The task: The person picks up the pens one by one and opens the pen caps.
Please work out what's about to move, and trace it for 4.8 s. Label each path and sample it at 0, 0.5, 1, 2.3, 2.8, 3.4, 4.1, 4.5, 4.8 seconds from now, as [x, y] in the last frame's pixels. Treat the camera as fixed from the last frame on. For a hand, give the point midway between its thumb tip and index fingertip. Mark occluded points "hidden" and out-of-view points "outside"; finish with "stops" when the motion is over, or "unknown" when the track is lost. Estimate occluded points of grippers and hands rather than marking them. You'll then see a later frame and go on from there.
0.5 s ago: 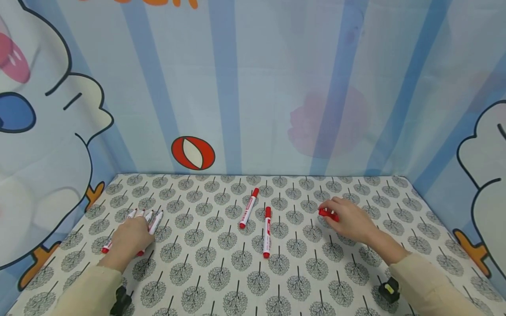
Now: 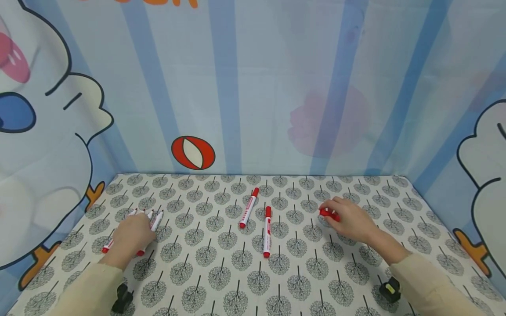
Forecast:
red marker cap: [327, 212] [328, 211] [333, 208] [362, 201] [368, 208] [367, 215] [367, 216] hidden hidden
left hand: [156, 231] [162, 223] [181, 215] [216, 212] [224, 211] [231, 210] [238, 210] [241, 208] [244, 205]
right hand: [316, 210] [318, 209] [322, 206] [351, 198] [359, 209] [360, 214] [360, 210] [355, 205] [342, 200]

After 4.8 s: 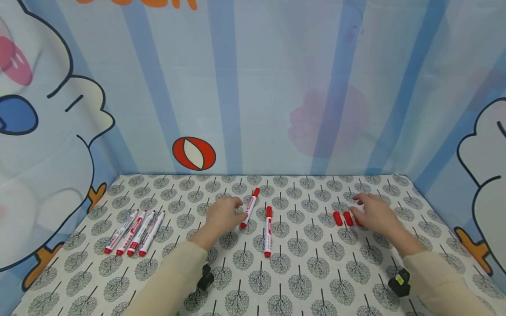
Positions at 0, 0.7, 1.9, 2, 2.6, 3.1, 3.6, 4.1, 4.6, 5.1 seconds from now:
white marker with red end: [249, 209] [249, 209] [247, 207] [247, 206] [250, 203] [256, 206] [262, 210] [265, 215] stops
red marker cap: [256, 191] [256, 191] [259, 193] [259, 192] [268, 193] [275, 200] [282, 207] [288, 214] stops
left hand: [245, 205] [249, 205] [244, 208] [244, 207] [246, 204] [248, 205] [252, 208] [258, 212] stops
right hand: [343, 200] [322, 200] [306, 204] [306, 204] [302, 205] [299, 202] [291, 203] [281, 210] [279, 214] [280, 214]

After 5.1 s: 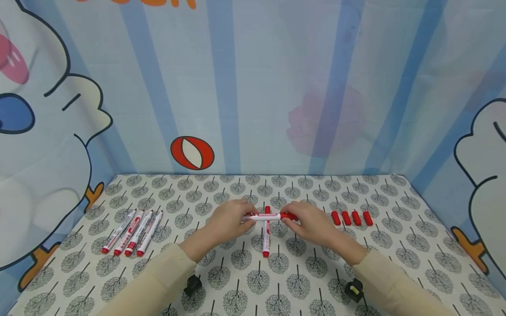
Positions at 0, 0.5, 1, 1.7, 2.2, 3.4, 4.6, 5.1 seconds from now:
white marker with red end: [265, 217] [265, 217] [265, 215] [219, 205] [204, 203] [172, 211] [165, 226] [163, 228]
red marker cap: [288, 216] [288, 216] [289, 214] [318, 206] [320, 206] [328, 208] stops
left hand: [256, 215] [256, 215] [255, 211] [217, 205] [202, 205] [176, 212] [167, 234] [165, 232]
right hand: [278, 214] [279, 215] [279, 212] [308, 203] [310, 204] [319, 205] stops

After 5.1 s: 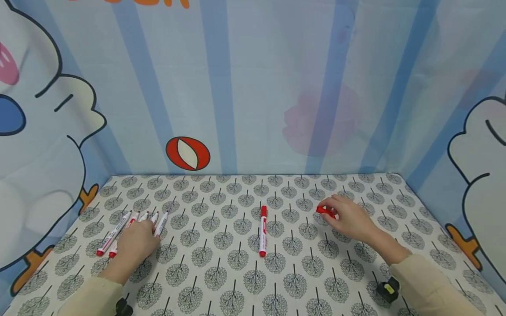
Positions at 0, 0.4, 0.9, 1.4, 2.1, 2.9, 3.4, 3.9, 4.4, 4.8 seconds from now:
red marker cap: [323, 210] [323, 210] [325, 210] [330, 206] [345, 199] [363, 198] [369, 203] [373, 209] [373, 212] [373, 213]
left hand: [161, 234] [160, 234] [161, 233] [168, 222] [191, 217] [215, 217] [226, 216] [237, 217] [244, 217] [249, 218]
right hand: [314, 208] [314, 208] [315, 208] [321, 205] [334, 198] [354, 198] [360, 202] [363, 209] [365, 212] [365, 212]

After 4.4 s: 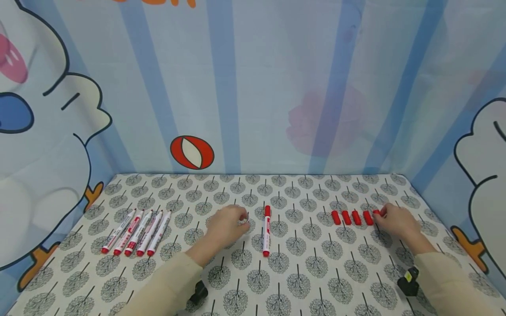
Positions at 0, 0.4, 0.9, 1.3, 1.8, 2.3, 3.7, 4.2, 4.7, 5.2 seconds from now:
white marker with red end: [266, 234] [266, 234] [266, 234] [266, 234] [266, 234] [267, 233] [263, 224] [262, 216] stops
red marker cap: [267, 211] [267, 211] [267, 211] [267, 211] [267, 211] [268, 211] [277, 213] [277, 208] [280, 207] [282, 211]
left hand: [248, 217] [253, 218] [257, 218] [261, 219] [267, 222] [268, 228] [258, 224] [258, 214] stops
right hand: [369, 213] [370, 213] [369, 209] [360, 201] [347, 196] [331, 198] [309, 204] [306, 203] [298, 205] [288, 208]

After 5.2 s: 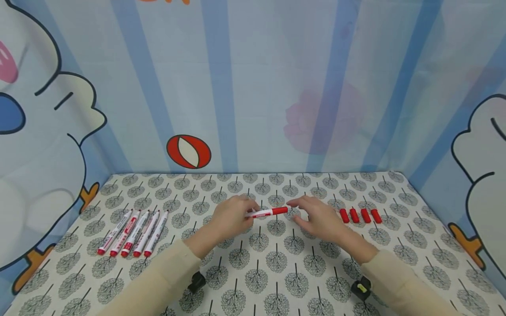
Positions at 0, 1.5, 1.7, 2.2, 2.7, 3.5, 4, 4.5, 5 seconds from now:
white marker with red end: [260, 213] [262, 217] [263, 217] [263, 216] [262, 214] [235, 207] [217, 205] [196, 205] [181, 212]
red marker cap: [280, 211] [285, 216] [285, 215] [285, 214] [289, 213] [312, 204] [318, 202] [325, 201] [329, 203]
left hand: [254, 211] [258, 214] [257, 214] [257, 213] [252, 211] [232, 207] [216, 206] [197, 207] [186, 213]
right hand: [286, 207] [275, 214] [276, 213] [277, 213] [283, 211] [301, 202] [308, 200] [314, 198] [319, 200]

